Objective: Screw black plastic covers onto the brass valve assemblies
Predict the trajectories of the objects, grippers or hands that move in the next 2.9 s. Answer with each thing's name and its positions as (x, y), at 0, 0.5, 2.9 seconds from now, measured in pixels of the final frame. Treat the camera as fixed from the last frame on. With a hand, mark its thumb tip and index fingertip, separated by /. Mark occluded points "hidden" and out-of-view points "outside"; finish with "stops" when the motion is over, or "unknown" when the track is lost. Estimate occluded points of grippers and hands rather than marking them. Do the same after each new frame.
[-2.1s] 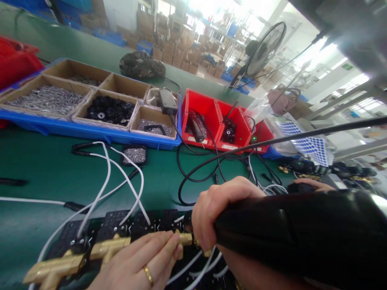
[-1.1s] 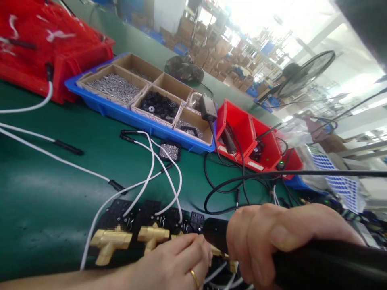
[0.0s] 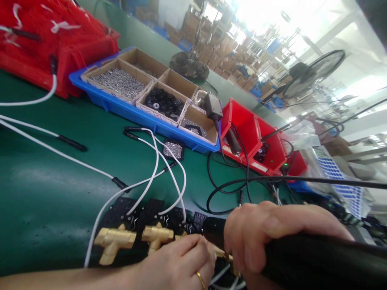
left hand: (210, 275)/(210, 279) (210, 279)/(208, 282) (177, 263)/(200, 250)

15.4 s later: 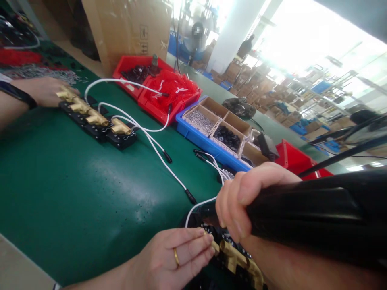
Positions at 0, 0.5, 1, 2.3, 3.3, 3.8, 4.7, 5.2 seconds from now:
black electric screwdriver: (302, 213) outside outside (335, 256) stops
brass valve with black cover: (203, 228) (203, 228) (203, 228) (204, 236) (206, 223) (208, 216) (212, 203) (223, 211)
brass valve with black cover: (229, 250) (229, 250) (229, 250) (223, 248) (221, 225) (222, 219) (225, 208) hidden
brass valve with black cover: (251, 270) (251, 270) (251, 270) (247, 266) (241, 230) (235, 218) (246, 219) (265, 240)
brass valve with black cover: hidden hidden outside outside (270, 246) (259, 236) (261, 238) (280, 245)
left hand: (193, 274)/(216, 253) (203, 267)/(217, 249) (195, 251)/(214, 248) (210, 245)/(222, 224) (237, 213)/(226, 206) unknown

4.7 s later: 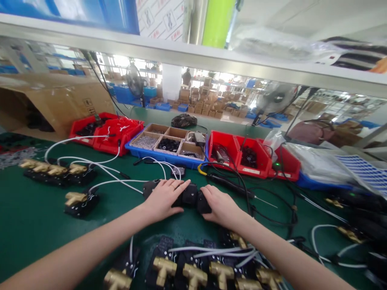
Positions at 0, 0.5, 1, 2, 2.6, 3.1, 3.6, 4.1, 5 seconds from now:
brass valve with black cover: (150, 189) (155, 190) (155, 190) (157, 194) (155, 192) (162, 196) stops
brass valve with black cover: (172, 193) hidden hidden (172, 195) (172, 192) (179, 197) stops
brass valve with black cover: (204, 201) (204, 196) (206, 196) (203, 195) (200, 192) (211, 197) stops
brass valve with black cover: (235, 240) (235, 240) (222, 208) (217, 187) (212, 196) (224, 199) stops
brass valve with black cover: (121, 274) (121, 274) (121, 274) (121, 274) (121, 274) (121, 274) (121, 274) (130, 277) (141, 253)
brass valve with black cover: (163, 266) (163, 266) (163, 266) (163, 266) (163, 266) (163, 266) (163, 266) (158, 262) (171, 255)
left hand: (181, 211)/(189, 185) (198, 208)/(202, 198) (203, 197)/(206, 192) (154, 197)/(168, 184) (166, 199)/(172, 181) (170, 205)/(178, 187) (163, 211)/(165, 190) (141, 279)/(141, 271) (156, 207)/(154, 213)
right hand: (202, 214)/(201, 195) (229, 214)/(224, 202) (224, 198)/(222, 198) (215, 192)/(217, 182) (208, 204)/(203, 181) (215, 205)/(210, 187) (233, 207)/(231, 192) (165, 271)/(165, 249) (181, 212)/(183, 215)

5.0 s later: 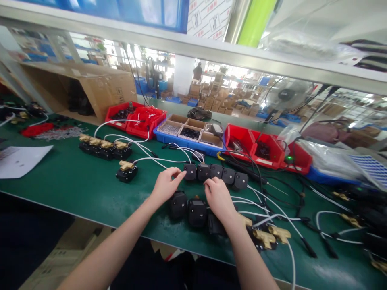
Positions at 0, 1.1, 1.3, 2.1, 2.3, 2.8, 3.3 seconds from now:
brass valve with black cover: (197, 213) (194, 208) (196, 205) (204, 200) stops
brass valve with black cover: (216, 223) (211, 208) (210, 205) (209, 203) stops
brass valve with black cover: (243, 226) (243, 226) (243, 226) (224, 220) (220, 210) (223, 204) (221, 204)
brass valve with black cover: (263, 238) (263, 238) (263, 238) (243, 223) (238, 212) (246, 210) (240, 208)
brass valve with black cover: (278, 234) (278, 234) (278, 234) (278, 234) (278, 234) (280, 225) (267, 212)
left hand: (187, 176)/(183, 182) (184, 210)/(195, 194) (188, 212)/(197, 194) (234, 209)/(232, 204) (231, 195)/(230, 195) (248, 223)/(242, 198) (231, 213)/(246, 199)
right hand: (203, 184)/(204, 187) (212, 201)/(206, 195) (224, 195)/(218, 193) (241, 208)/(254, 216) (236, 195)/(244, 202) (266, 235)/(275, 217) (264, 221)/(260, 206)

